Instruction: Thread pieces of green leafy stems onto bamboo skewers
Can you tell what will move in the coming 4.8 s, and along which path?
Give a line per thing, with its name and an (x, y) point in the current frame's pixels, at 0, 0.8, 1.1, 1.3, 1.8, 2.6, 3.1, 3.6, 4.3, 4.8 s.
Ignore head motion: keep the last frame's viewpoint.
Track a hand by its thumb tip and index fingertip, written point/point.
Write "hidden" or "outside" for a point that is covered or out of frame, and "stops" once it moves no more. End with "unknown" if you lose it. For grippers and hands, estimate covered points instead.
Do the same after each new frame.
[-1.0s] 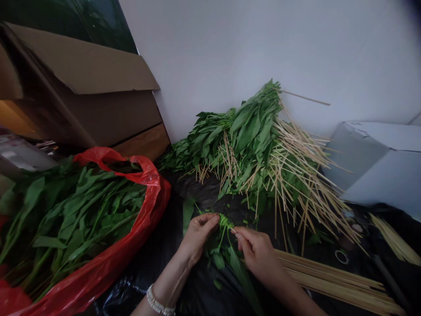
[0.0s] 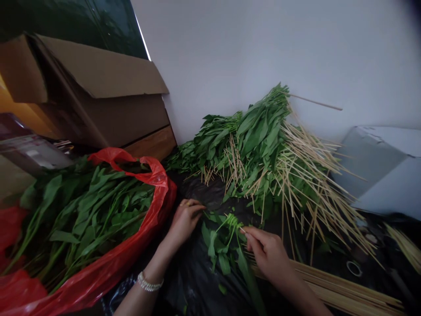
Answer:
bamboo skewer threaded with green leaves: (235, 225) (233, 226) (232, 227) (227, 231) (232, 227) (231, 227) (231, 229) (233, 232) (234, 233) (210, 284)
short leafy stem piece: (206, 228) (213, 235) (213, 236) (207, 235) (213, 235) (213, 237) (212, 238) (223, 227) (223, 234) hidden
left hand: (202, 212)/(208, 208) (221, 211)/(221, 210) (224, 218)/(222, 214) (217, 212)/(216, 209) (222, 217)/(222, 213) (221, 218)/(222, 213) (224, 219)/(224, 219) (235, 231)/(233, 228) (233, 225)/(231, 228) (227, 214)/(231, 214)
right hand: (248, 234)/(238, 233) (245, 235)/(236, 234) (244, 235)/(234, 236) (239, 240)/(229, 242) (244, 235)/(235, 238) (243, 236)/(234, 238) (242, 237)/(233, 239) (241, 237)/(236, 248) (242, 237)/(237, 249) (232, 284)/(231, 301)

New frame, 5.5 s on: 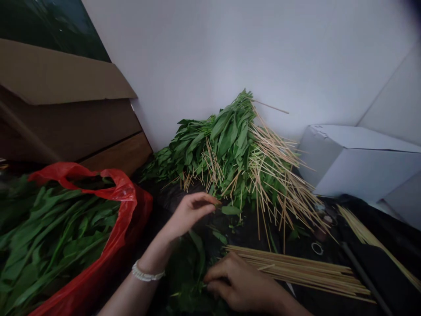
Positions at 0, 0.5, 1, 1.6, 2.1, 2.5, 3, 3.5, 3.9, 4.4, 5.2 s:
bamboo skewer threaded with green leaves: (192, 291) (210, 241) (212, 234) (212, 232) (212, 233) (212, 232) (206, 219) (224, 157) (173, 140) (195, 138) hidden
short leafy stem piece: (229, 210) (189, 235) (188, 241) (189, 241) (189, 245) (189, 246) hidden hidden hidden hidden hidden
left hand: (218, 208)/(219, 206) (191, 212)/(192, 209) (197, 219)/(199, 217) (198, 218)/(200, 216) (201, 222)/(201, 219) (202, 223)/(202, 221) (202, 220)/(205, 218) (204, 217)/(205, 201) (192, 202)/(193, 195) (191, 202)/(195, 196) (195, 205)/(198, 202)
right hand: (215, 285)/(215, 304) (220, 244)/(215, 253) (222, 238)/(214, 242) (223, 237)/(214, 241) (222, 238)/(214, 243) (223, 238)/(215, 243) (226, 236)/(218, 235) (250, 201)/(243, 197) (209, 162)/(198, 155) (197, 149)/(200, 145) (244, 252)/(230, 240)

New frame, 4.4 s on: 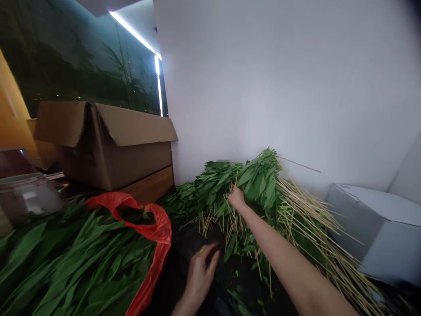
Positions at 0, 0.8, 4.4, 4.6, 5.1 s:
bunch of leafy green stems: hidden hidden (173, 182) (202, 230) (237, 278)
left hand: (219, 252)/(221, 245) (219, 256)/(222, 252) (193, 212)/(196, 206) (225, 241)/(216, 234) outside
right hand: (225, 190)/(228, 186) outside outside outside outside

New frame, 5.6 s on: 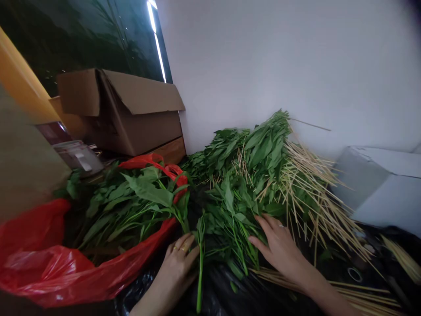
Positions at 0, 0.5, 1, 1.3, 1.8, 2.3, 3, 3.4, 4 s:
bunch of leafy green stems: (225, 215) (227, 210) (235, 207) (226, 212) stops
long leafy green stem: hidden hidden hidden hidden hidden (209, 197) (209, 193) (235, 220) (238, 176)
left hand: (191, 261)/(203, 246) (207, 223)/(221, 221) (210, 224)/(226, 208) (202, 241)/(207, 228) unknown
right hand: (251, 234)/(253, 218) (247, 225)/(238, 210) (270, 252)/(249, 234) (308, 280)/(284, 270) (256, 231)/(245, 231) (243, 182)/(238, 182) (251, 213)/(244, 216) (271, 245)/(257, 237) (242, 210)/(234, 216)

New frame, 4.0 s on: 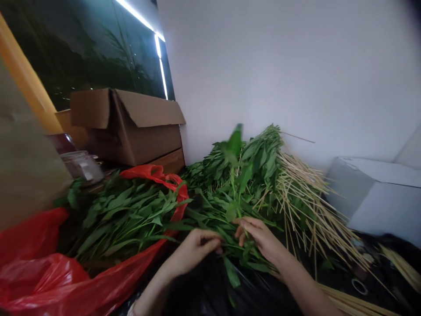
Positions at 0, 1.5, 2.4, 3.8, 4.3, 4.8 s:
long leafy green stem: (237, 184) (256, 209) (257, 236) (252, 246) (254, 252) (253, 251)
left hand: (221, 241)/(224, 251) (206, 192)/(214, 200) (213, 219)/(217, 214) unknown
right hand: (241, 218)/(234, 224) (299, 220)/(298, 219) (289, 233)/(284, 230) (280, 253)/(274, 244) (280, 257)/(271, 249) (279, 259)/(272, 253)

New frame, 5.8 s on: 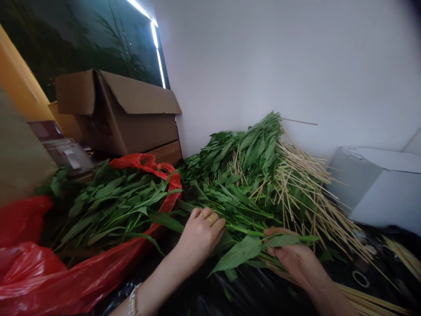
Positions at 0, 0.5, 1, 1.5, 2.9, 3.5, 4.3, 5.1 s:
long leafy green stem: (249, 233) (249, 244) (252, 244) (249, 245) (225, 246) (233, 246) (236, 241) (235, 249)
left hand: (224, 225)/(223, 227) (194, 206)/(193, 217) (196, 207)/(200, 205) (231, 244)/(233, 245) unknown
right hand: (277, 241)/(270, 232) (264, 253)/(260, 244) (266, 252)/(258, 245) (258, 258)/(252, 252) (256, 248)/(251, 246) (252, 247)/(246, 239) (254, 239)/(247, 243) (244, 243)/(248, 261)

